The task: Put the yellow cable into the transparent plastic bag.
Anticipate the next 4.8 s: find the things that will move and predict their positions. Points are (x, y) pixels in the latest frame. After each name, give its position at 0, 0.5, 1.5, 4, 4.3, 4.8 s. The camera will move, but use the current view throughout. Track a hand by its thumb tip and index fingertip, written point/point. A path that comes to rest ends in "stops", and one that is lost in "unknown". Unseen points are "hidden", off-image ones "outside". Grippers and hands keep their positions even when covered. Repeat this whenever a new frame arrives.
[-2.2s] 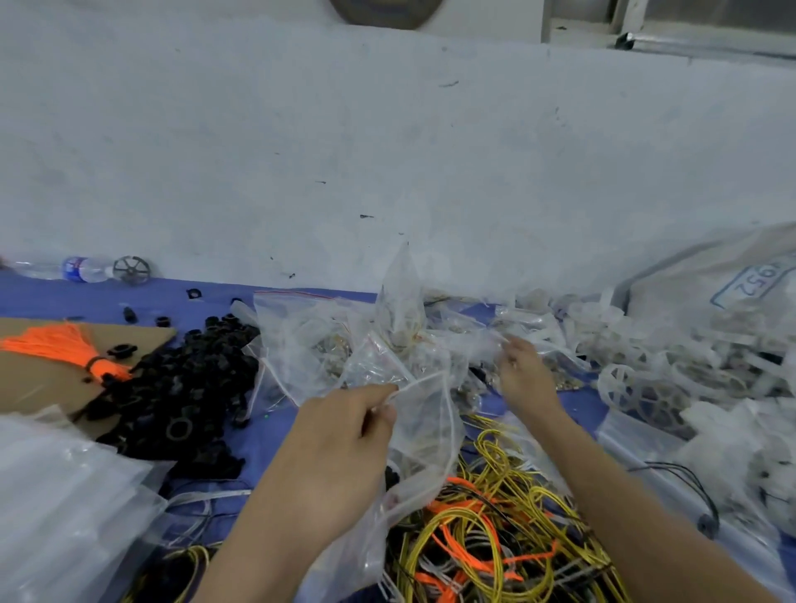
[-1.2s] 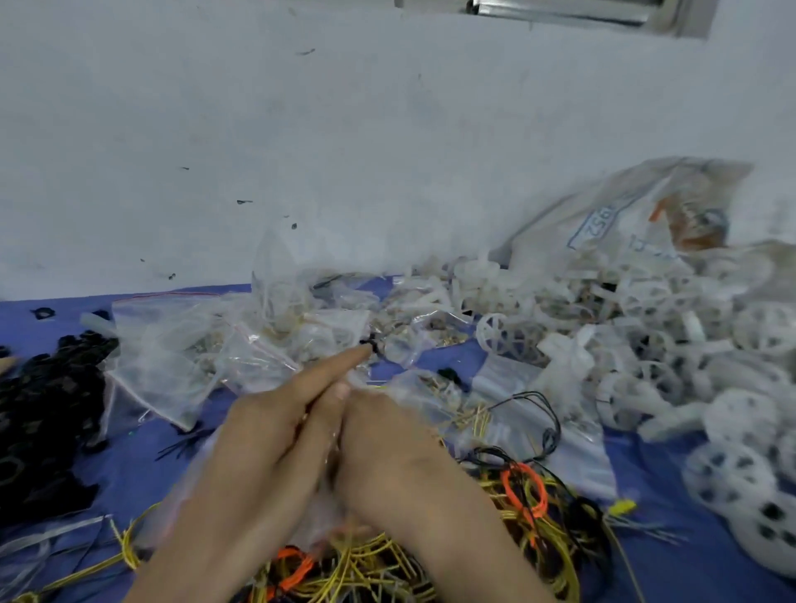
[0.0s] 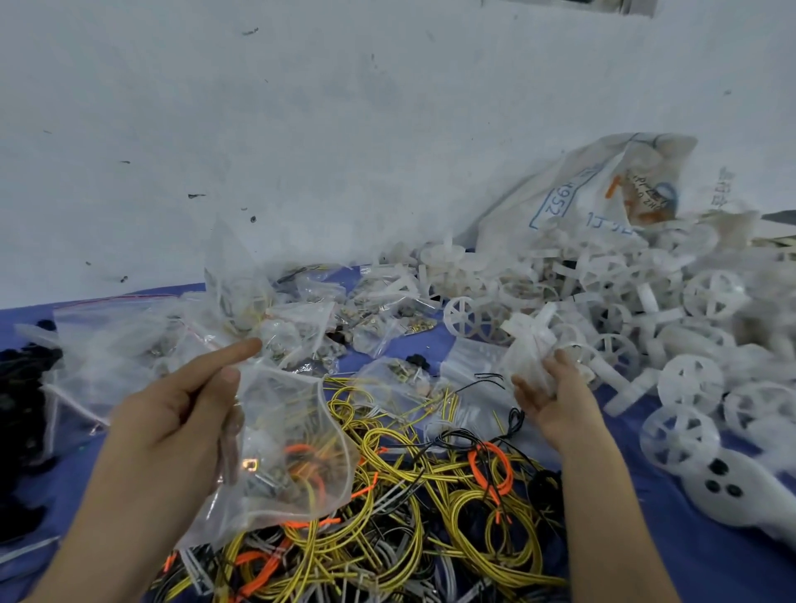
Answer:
transparent zip bag: (276, 454) (273, 457) (230, 510) (12, 490) (84, 566) (114, 566)
bunch of white plastic wheels: hidden hidden (249, 387) outside (80, 567) (101, 570)
coiled yellow cable: hidden hidden hidden (261, 517) (260, 508) (270, 394)
left hand: (222, 363)/(263, 342) (225, 364)/(263, 341) (221, 392)/(246, 393) outside (43, 341)/(65, 311) (198, 385)/(219, 405)
right hand: (541, 357)/(552, 345) (657, 390)/(573, 364) (242, 372)/(203, 403) (266, 475)/(271, 464) (269, 482)/(244, 479) (293, 372)/(277, 372)

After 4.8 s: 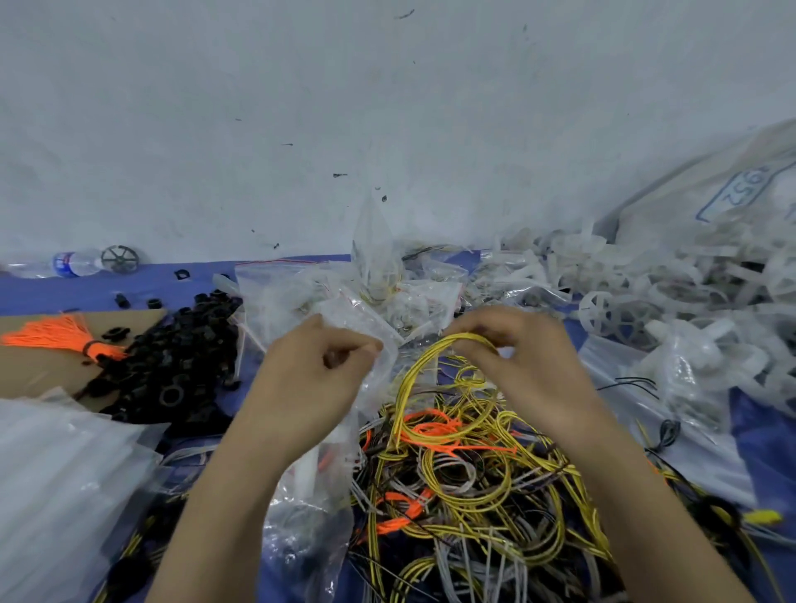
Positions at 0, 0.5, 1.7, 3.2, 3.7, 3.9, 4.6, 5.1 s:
transparent zip bag: (317, 472) (321, 504) (327, 499) (299, 462) (295, 466) (296, 467) (293, 462) (295, 453)
bunch of white plastic wheels: (308, 472) hidden hidden (295, 472) stops
coiled yellow cable: (435, 358) (459, 333) (466, 360) (443, 349) (404, 457) (412, 425) (501, 323) (586, 317)
coiled orange cable: (433, 433) (433, 433) (433, 433) (433, 433) (433, 433) (402, 452) (444, 315) (585, 299)
left hand: (379, 340)/(393, 360) (439, 381)/(418, 399) (410, 355)/(395, 399) (307, 315)/(337, 326) (301, 312)/(334, 310) stops
right hand: (452, 342)/(439, 339) (474, 321)/(466, 315) (496, 302)/(483, 305) (459, 339)/(422, 323) (412, 436)/(381, 439) (421, 416)/(400, 413) (483, 318)/(465, 308) (574, 285)/(579, 280)

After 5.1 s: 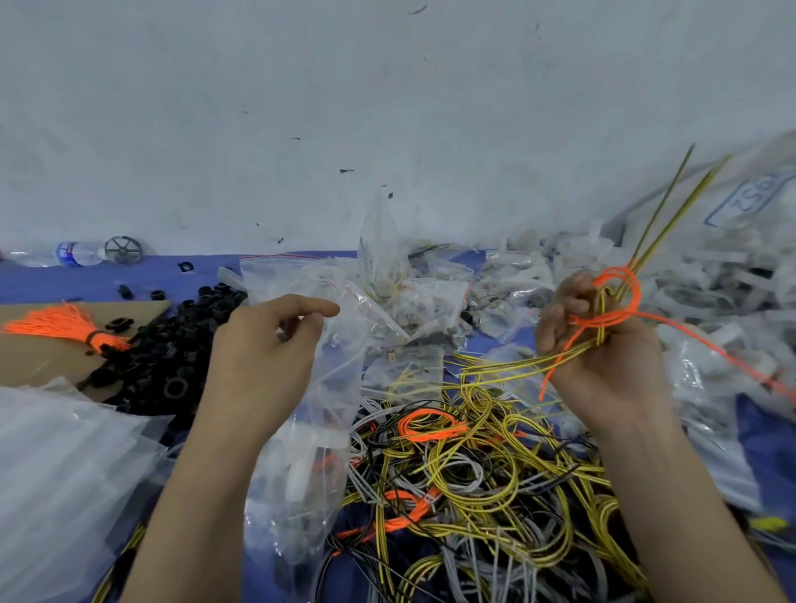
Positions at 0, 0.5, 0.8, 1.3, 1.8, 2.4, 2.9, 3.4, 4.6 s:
transparent zip bag: (305, 448) (307, 452) (297, 448) (291, 461) (336, 442) (327, 489) (383, 418) (365, 463) (382, 369)
bunch of white plastic wheels: (298, 466) (301, 468) (290, 471) (286, 477) (290, 508) (313, 518) hidden hidden (367, 426)
coiled yellow cable: (603, 317) (544, 324) (495, 330) (372, 449) (596, 243) (375, 413) (392, 388) hidden (421, 401)
coiled orange cable: (612, 298) (546, 340) (484, 343) (373, 454) (582, 231) hidden (382, 419) hidden hidden
thin black cable: hidden hidden hidden hidden (587, 195) (402, 370) (390, 381) hidden (354, 403)
left hand: (312, 309)/(346, 304) (323, 314)/(352, 309) (314, 306)/(340, 302) (297, 328)/(333, 333) (316, 331)/(343, 291) (370, 373)/(442, 281) (345, 369)/(424, 275) (362, 352)/(432, 264) (294, 298)/(328, 247)
right hand: (590, 285)/(596, 280) (514, 275)/(522, 332) (486, 306)/(492, 341) (389, 408)/(368, 393) (582, 236)/(577, 249) (391, 410)/(362, 428) (405, 365)/(407, 355) (361, 455)/(365, 443) (487, 270)/(482, 263)

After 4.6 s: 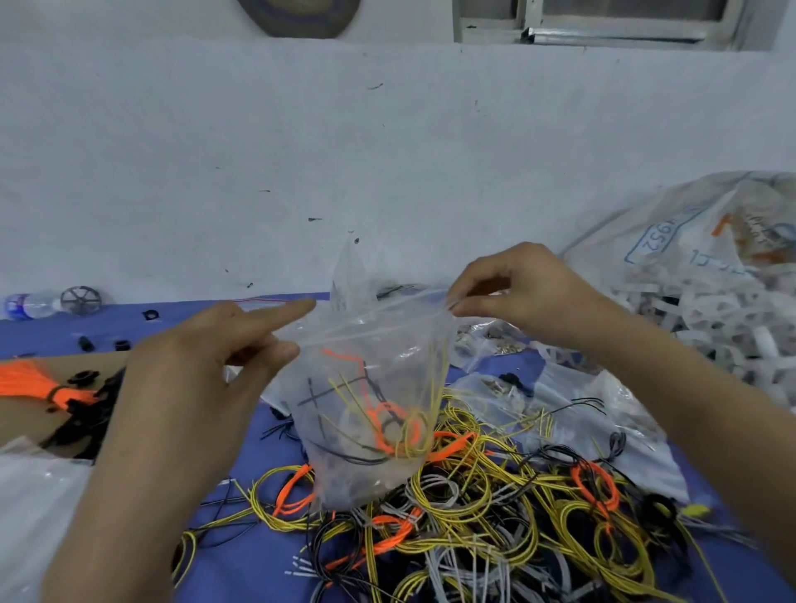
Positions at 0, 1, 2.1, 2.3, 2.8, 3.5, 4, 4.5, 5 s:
transparent zip bag: (371, 398) (381, 428) (375, 433) (376, 434) (381, 437) (381, 435) (379, 435) (380, 438) (379, 444)
bunch of white plastic wheels: (361, 448) (364, 456) (358, 458) (361, 459) (362, 465) (362, 463) (360, 462) hidden hidden
coiled yellow cable: (404, 423) (420, 444) (414, 449) (415, 450) (417, 452) (415, 452) (412, 452) (401, 463) (397, 469)
coiled orange cable: (389, 423) (401, 440) (401, 442) (403, 443) (402, 444) (402, 446) (399, 447) (398, 453) (395, 459)
thin black cable: (348, 429) (365, 444) (362, 450) (364, 451) (371, 452) (371, 454) (372, 452) (379, 460) (379, 466)
left hand: (299, 343)/(328, 302) (338, 372)/(339, 381) (351, 365)/(350, 379) (361, 366)/(360, 377) (369, 378)/(362, 387) (377, 371)/(369, 387) (375, 373)/(360, 389) (380, 379)/(369, 387) (369, 387)/(363, 398)
right hand: (450, 311)/(446, 306) (357, 370)/(354, 354) (369, 364)/(369, 365) (365, 362)/(365, 362) (368, 376)/(366, 374) (373, 371)/(373, 368) (383, 367)/(383, 367) (380, 371)/(380, 371) (384, 371)/(391, 363)

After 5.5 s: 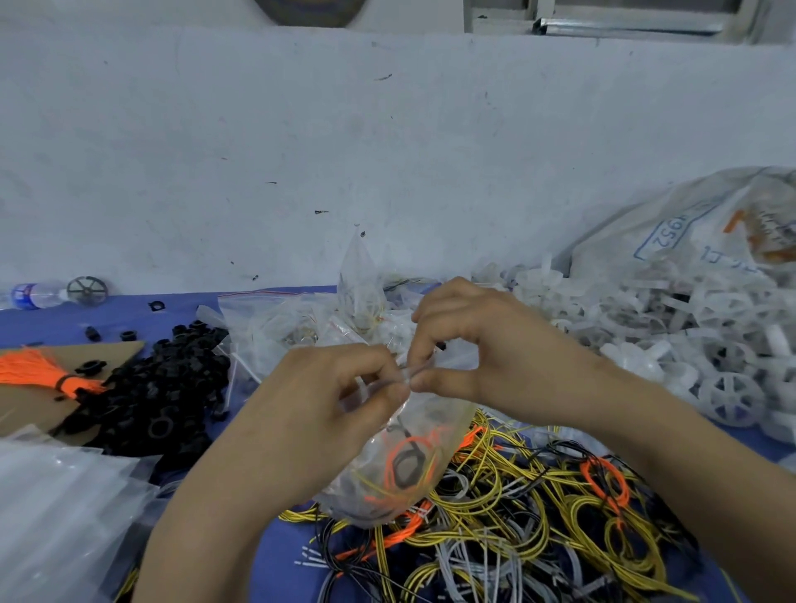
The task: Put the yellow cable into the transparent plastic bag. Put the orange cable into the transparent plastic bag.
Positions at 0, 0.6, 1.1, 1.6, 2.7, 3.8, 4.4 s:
transparent zip bag: (396, 450) (394, 432) (300, 442) (320, 291) hidden hidden hidden
coiled yellow cable: (410, 479) (413, 462) (326, 501) (344, 278) hidden hidden hidden
coiled orange cable: (410, 463) (404, 460) (297, 495) (326, 258) hidden hidden hidden
thin black cable: (400, 470) (388, 462) (295, 485) hidden hidden hidden hidden
transparent zip bag: hidden hidden hidden hidden outside (115, 400) (143, 408)
left hand: (409, 386)/(396, 415) (404, 372)/(337, 402) (256, 296)/(211, 369) (94, 283)/(153, 327) (22, 495)/outside (182, 393)/(203, 394) (200, 448)/(198, 453)
right hand: (404, 384)/(409, 379) (445, 354)/(477, 352) (357, 433)/(373, 440) (384, 178)/(367, 182) (467, 318)/(462, 321) (432, 335)/(426, 339) (402, 357)/(394, 362)

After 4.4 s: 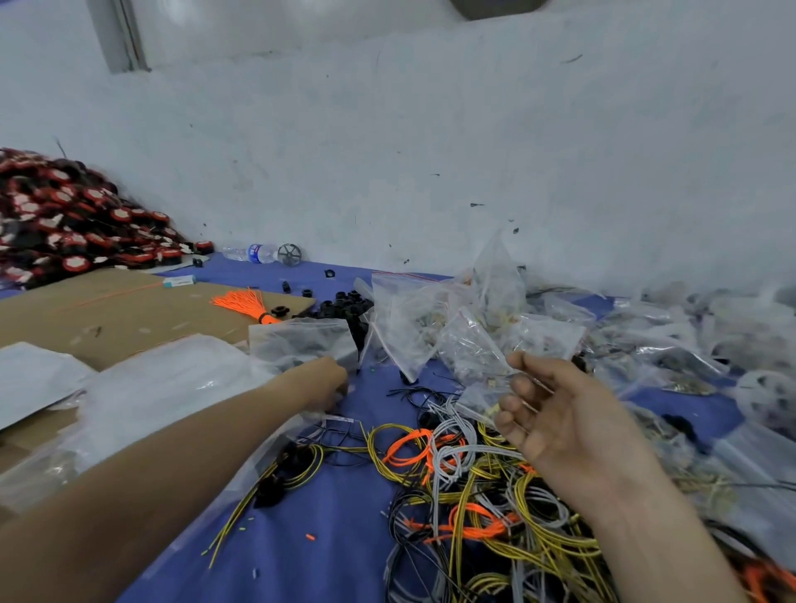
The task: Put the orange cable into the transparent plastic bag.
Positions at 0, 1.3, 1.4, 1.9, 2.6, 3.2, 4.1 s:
transparent zip bag: (302, 348) (556, 416) (591, 424) (610, 457) (646, 465) (602, 449) (572, 367)
black plastic rings: hidden (383, 382) (382, 381) (496, 312) (720, 332) (689, 327) (630, 324)
left hand: (333, 391)/(332, 395) (381, 376)/(379, 372) (386, 388)/(390, 369) (495, 275)/(488, 295) (534, 342)/(555, 356) (550, 392)/(572, 391) (581, 328)/(604, 326)
right hand: (512, 357)/(502, 360) (611, 354)/(581, 340) (641, 355)/(614, 340) (615, 345)/(598, 322) (740, 341)/(715, 339) (679, 329)/(654, 334) (627, 338)/(598, 338)

